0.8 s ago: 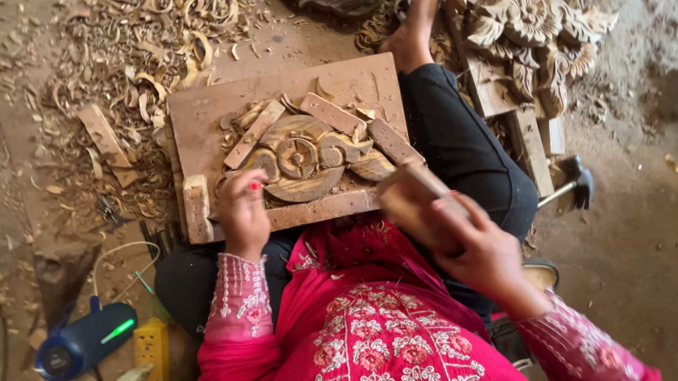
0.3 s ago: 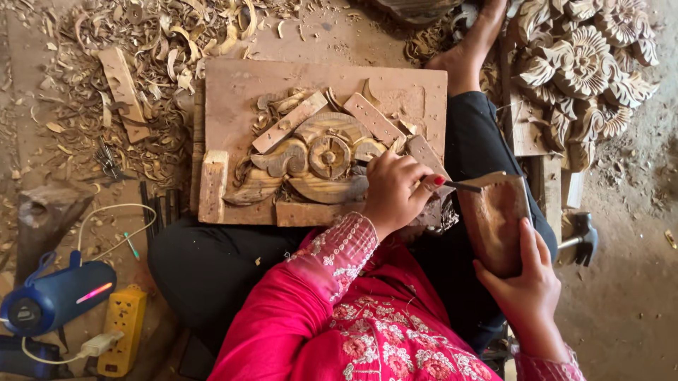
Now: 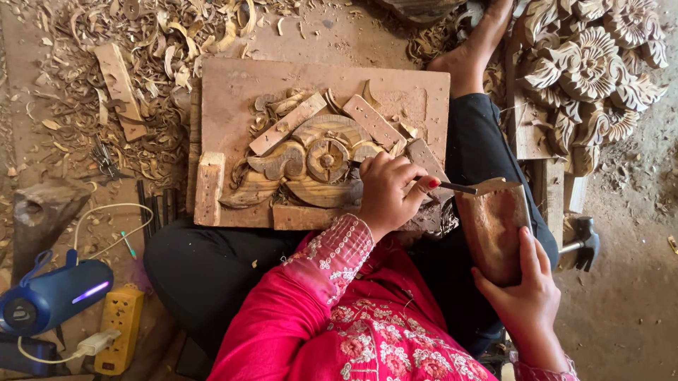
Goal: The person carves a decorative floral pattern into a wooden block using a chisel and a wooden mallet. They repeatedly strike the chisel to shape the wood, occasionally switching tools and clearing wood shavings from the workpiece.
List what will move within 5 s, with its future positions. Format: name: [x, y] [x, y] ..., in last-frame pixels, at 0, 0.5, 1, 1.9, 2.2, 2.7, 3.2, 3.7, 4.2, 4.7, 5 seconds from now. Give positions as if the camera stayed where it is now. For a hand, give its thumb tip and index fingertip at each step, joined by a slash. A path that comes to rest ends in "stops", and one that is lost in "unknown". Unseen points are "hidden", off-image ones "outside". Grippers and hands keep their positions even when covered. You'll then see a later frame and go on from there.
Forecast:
thin metal chisel: [416, 178] [406, 169] [389, 164] [384, 161] [384, 160] [383, 170] [263, 166] [241, 162] [241, 162] [281, 160] [268, 152]
wooden block mallet: [496, 232] [576, 216] [501, 181] [490, 170] [503, 170] [476, 190] [420, 196] [420, 194] [422, 194] [247, 115] [241, 41]
left hand: [438, 182]/[422, 180] [419, 168]/[411, 173] [413, 159]/[406, 165] [400, 154]/[392, 164] [400, 153]/[390, 164] [405, 167]/[390, 176] [289, 172]/[285, 168] [261, 156]/[255, 157] [265, 155]/[258, 156] [293, 151]/[287, 159] [291, 150]/[283, 151]
right hand: [476, 273]/[525, 231] [483, 261]/[586, 194] [471, 250]/[546, 154] [459, 244]/[532, 139] [458, 236]/[518, 154] [453, 250]/[512, 158] [423, 247]/[462, 176] [415, 244]/[455, 184] [418, 241]/[456, 182] [316, 130]/[255, 92] [287, 106]/[237, 35]

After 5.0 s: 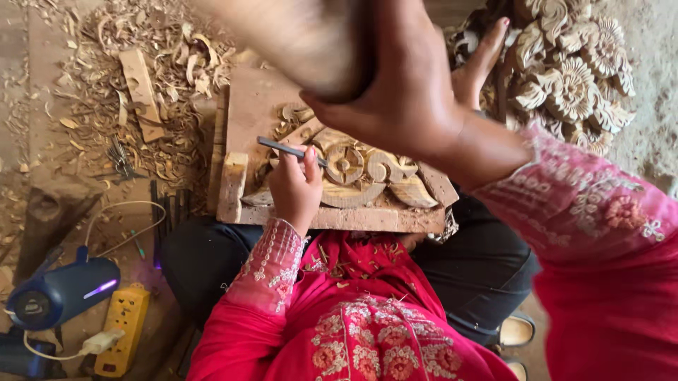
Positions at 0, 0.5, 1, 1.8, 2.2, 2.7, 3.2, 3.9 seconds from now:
thin metal chisel: [292, 151] [302, 151] [298, 146] [292, 180] [292, 114] [315, 95] [322, 106] [324, 109]
wooden block mallet: [302, 40] [307, 92] [295, 54] [418, 157] [430, 188] [447, 107] [426, 7] [410, 11]
left hand: [314, 150]/[305, 150] [319, 149]/[311, 150] [320, 151]/[311, 149] [328, 185]/[328, 187] [316, 125]/[308, 123] [327, 116]/[322, 113] [334, 121]/[327, 118] [338, 125]/[329, 124]
right hand: [331, 100]/[304, 34] [336, 104]/[287, 51] [331, 107]/[287, 37] [429, 202]/[444, 135] [435, 235]/[462, 170] [434, 157]/[480, 90] [378, 34]/outside [384, 51]/outside

